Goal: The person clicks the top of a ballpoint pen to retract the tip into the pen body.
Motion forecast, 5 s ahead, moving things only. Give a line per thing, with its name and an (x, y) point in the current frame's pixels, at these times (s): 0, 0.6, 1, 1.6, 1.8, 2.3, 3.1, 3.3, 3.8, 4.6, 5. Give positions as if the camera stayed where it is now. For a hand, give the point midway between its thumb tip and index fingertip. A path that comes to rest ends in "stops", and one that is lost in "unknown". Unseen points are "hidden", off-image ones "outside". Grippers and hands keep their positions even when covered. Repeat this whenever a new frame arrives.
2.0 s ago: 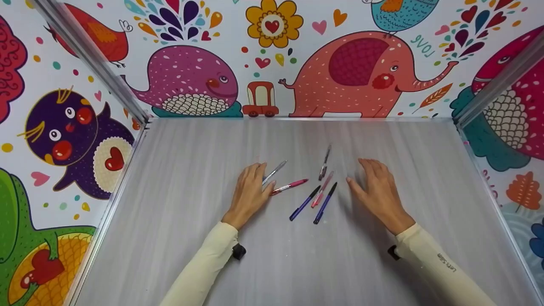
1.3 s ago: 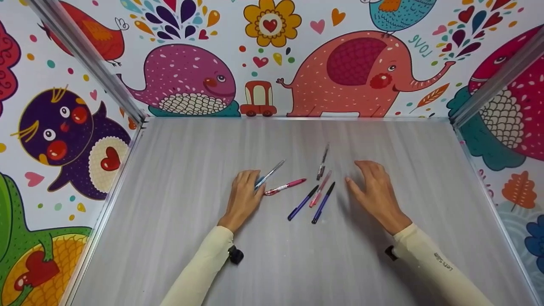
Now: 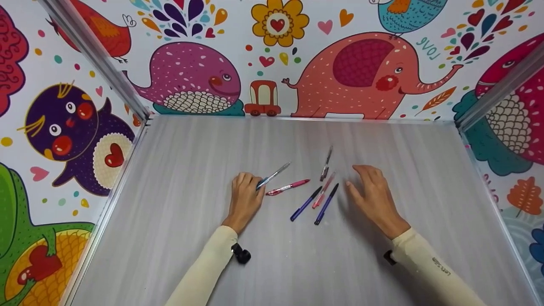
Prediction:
clear light-blue pen: (274, 175) (271, 176) (272, 176) (292, 179) (297, 180) (310, 183) (319, 192) (319, 194) (325, 200) (329, 212) (329, 213)
left hand: (263, 187) (261, 188) (263, 188) (281, 192) (286, 193) (298, 197) (309, 204) (311, 205) (320, 210) (330, 228) (332, 230)
right hand: (350, 179) (348, 178) (350, 179) (343, 181) (341, 183) (333, 186) (338, 181) (338, 181) (335, 184) (326, 193) (327, 196)

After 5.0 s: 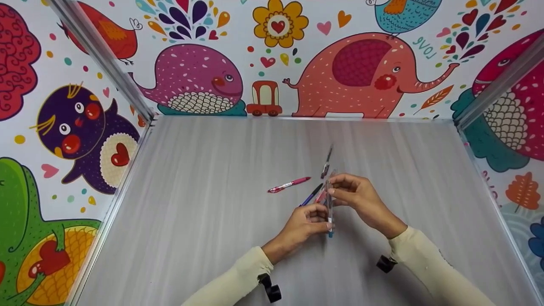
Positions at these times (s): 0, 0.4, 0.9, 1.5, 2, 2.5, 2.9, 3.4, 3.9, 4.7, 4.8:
clear light-blue pen: (330, 207) (325, 207) (320, 208) (324, 208) (318, 211) (309, 207) (318, 206) (326, 211) (340, 212) (346, 211) (347, 211)
left hand: (332, 224) (331, 223) (332, 220) (338, 231) (337, 233) (331, 222) (320, 210) (320, 217) (313, 217) (306, 214) (304, 212)
right hand: (327, 191) (330, 190) (331, 187) (332, 188) (329, 191) (326, 193) (329, 197) (345, 198) (360, 203) stops

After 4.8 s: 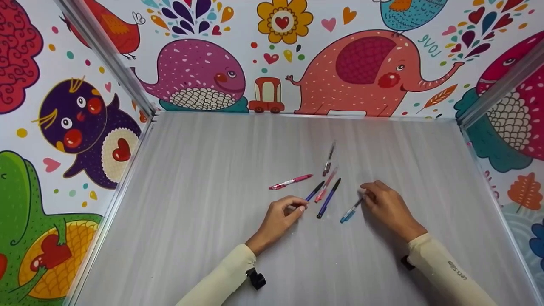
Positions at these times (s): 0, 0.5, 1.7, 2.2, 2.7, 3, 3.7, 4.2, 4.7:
clear light-blue pen: (354, 208) (362, 200) stops
left hand: (306, 210) (300, 208) (286, 196) (281, 191) (280, 189) (279, 190) (280, 192) (281, 190) (289, 182)
right hand: (363, 197) (348, 194) (322, 187) (317, 184) (309, 184) (304, 183) (301, 186) (302, 193) (303, 201)

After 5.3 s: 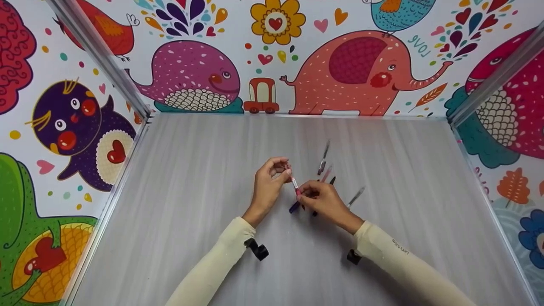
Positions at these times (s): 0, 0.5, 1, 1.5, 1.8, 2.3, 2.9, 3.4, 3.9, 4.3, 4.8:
red pen with white label: (296, 185) (302, 190) (309, 196) (311, 199) (311, 200) stops
left hand: (290, 170) (304, 175) (312, 181) (315, 183) (316, 185) (315, 186) (315, 186) (314, 187) (314, 186) (313, 186) (308, 188)
right hand: (297, 200) (301, 205) (307, 210) (310, 211) (309, 213) (309, 214) (309, 214) (308, 215) (309, 215) (310, 215) (315, 215)

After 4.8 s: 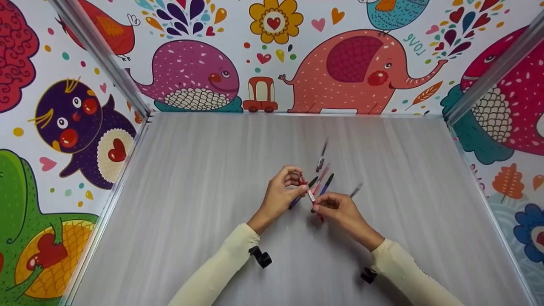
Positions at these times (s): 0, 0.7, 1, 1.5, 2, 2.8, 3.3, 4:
red pen with white label: (312, 199) (304, 199) (298, 200) (287, 199) (275, 196) (268, 195) (264, 191) (262, 189)
left hand: (306, 184) (295, 200) (289, 205) (279, 205) (267, 204) (260, 202) (256, 198) (253, 194)
right hand: (313, 210) (310, 206) (306, 207) (297, 204) (285, 198) (276, 195) (272, 191) (277, 189)

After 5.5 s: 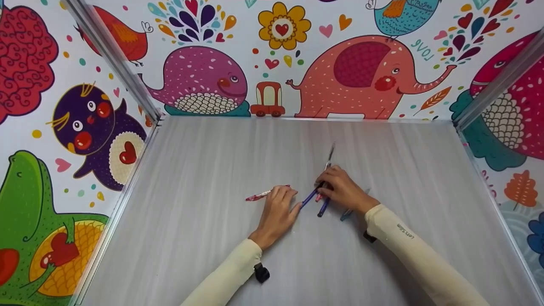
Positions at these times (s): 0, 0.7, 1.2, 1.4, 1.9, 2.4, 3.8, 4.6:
left hand: (299, 203) (304, 207) (302, 205) (302, 204) (300, 203) (300, 201) (307, 184) (315, 184)
right hand: (316, 190) (318, 189) (318, 190) (316, 191) (317, 192) (319, 199) (317, 211) (315, 218)

